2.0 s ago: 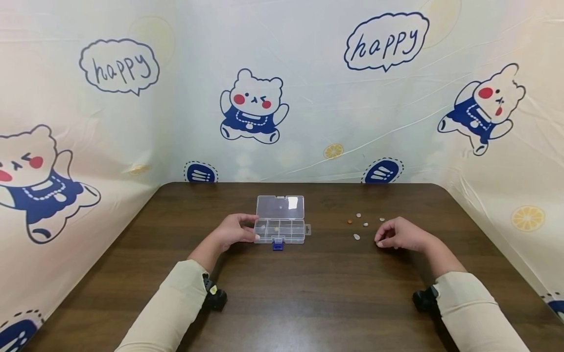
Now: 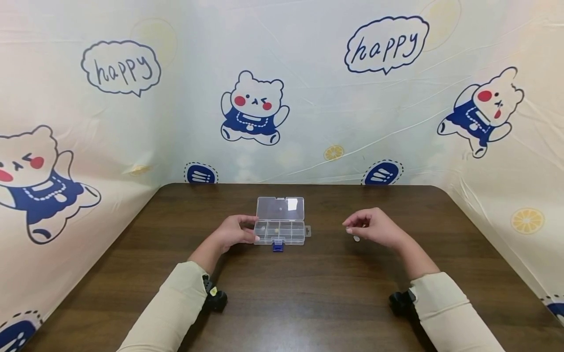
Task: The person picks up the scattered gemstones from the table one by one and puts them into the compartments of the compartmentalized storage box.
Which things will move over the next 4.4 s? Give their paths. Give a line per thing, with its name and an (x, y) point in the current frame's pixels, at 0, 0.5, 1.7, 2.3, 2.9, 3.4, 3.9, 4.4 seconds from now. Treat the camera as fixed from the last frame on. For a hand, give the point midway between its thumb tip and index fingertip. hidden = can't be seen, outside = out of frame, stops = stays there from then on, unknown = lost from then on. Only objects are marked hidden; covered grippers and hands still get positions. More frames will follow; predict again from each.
small pale gray gemstone: (348, 230) (338, 227) (311, 219) (301, 214) (293, 215) (289, 218) (289, 219) hidden
right hand: (338, 230) (328, 227) (302, 218) (291, 215) (283, 216) (280, 220) (281, 220) (284, 216)

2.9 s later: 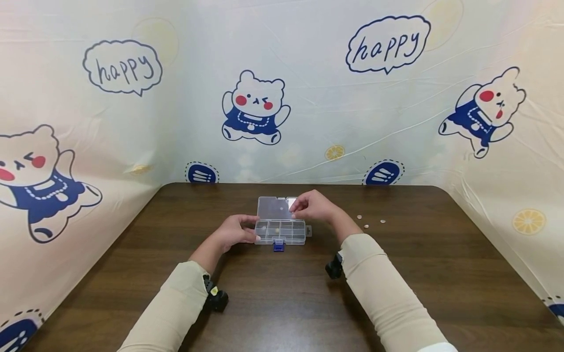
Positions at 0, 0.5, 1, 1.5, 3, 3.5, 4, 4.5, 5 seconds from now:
right hand: (284, 216) (281, 220) (281, 220) (285, 216) (306, 222) (314, 224) (322, 224) (332, 226) (341, 227)

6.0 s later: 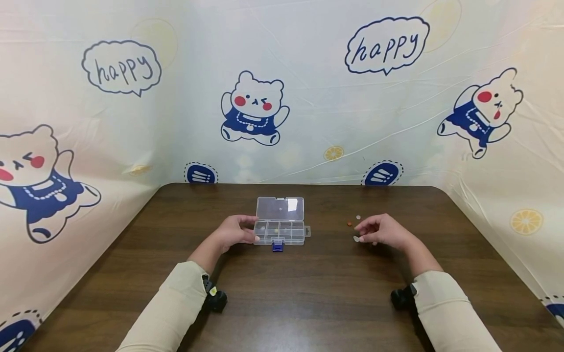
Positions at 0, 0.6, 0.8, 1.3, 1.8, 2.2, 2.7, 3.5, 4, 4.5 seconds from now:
oval whitish gemstone: (356, 239) (355, 238) (355, 239) (354, 238) (351, 237) (345, 235) (338, 232) (319, 226) (311, 222) (305, 219)
right hand: (351, 236) (348, 240) (348, 241) (347, 240) (342, 238) (338, 236) (329, 232) (310, 226) (302, 223) (296, 219)

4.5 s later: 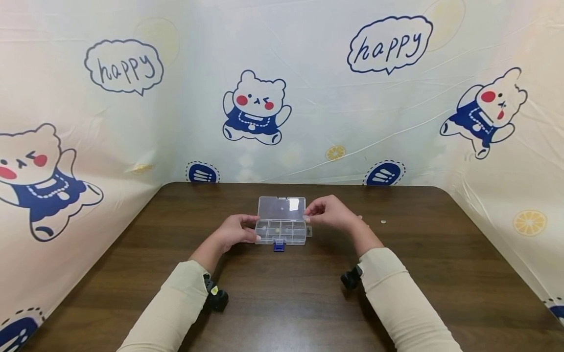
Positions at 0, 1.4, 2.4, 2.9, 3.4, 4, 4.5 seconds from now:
oval whitish gemstone: (307, 219) (300, 221) (298, 229) stops
right hand: (297, 219) (291, 222) (297, 220) (302, 220) (305, 221) (314, 221) (323, 222)

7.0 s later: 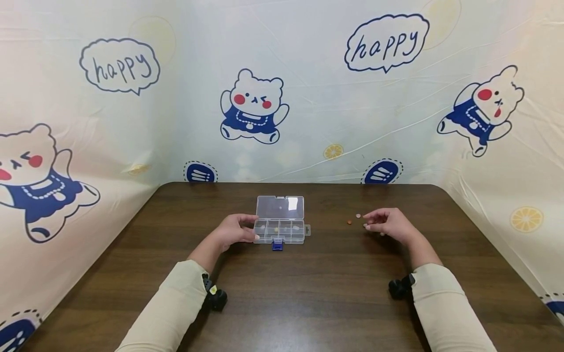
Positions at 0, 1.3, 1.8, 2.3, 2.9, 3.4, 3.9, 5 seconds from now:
small cream gemstone: (365, 225) (364, 226) (360, 224) (352, 223) (340, 223) (331, 223) (317, 223) (287, 225)
right hand: (359, 224) (356, 227) (352, 224) (343, 224) (331, 225) (321, 223) (307, 224) (278, 227)

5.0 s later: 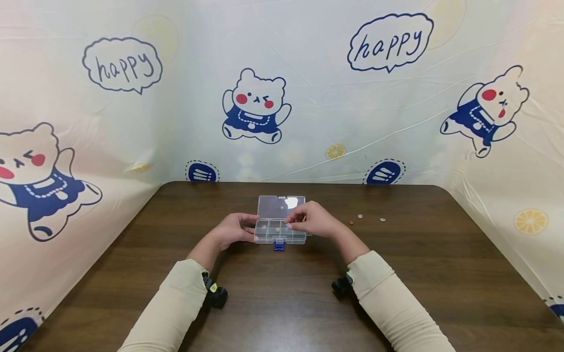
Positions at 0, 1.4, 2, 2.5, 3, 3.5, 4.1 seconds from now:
small cream gemstone: (289, 225) (265, 227) (266, 228) hidden hidden hidden hidden
right hand: (280, 227) (255, 227) (257, 227) (270, 220) (279, 219) (288, 220) (302, 220)

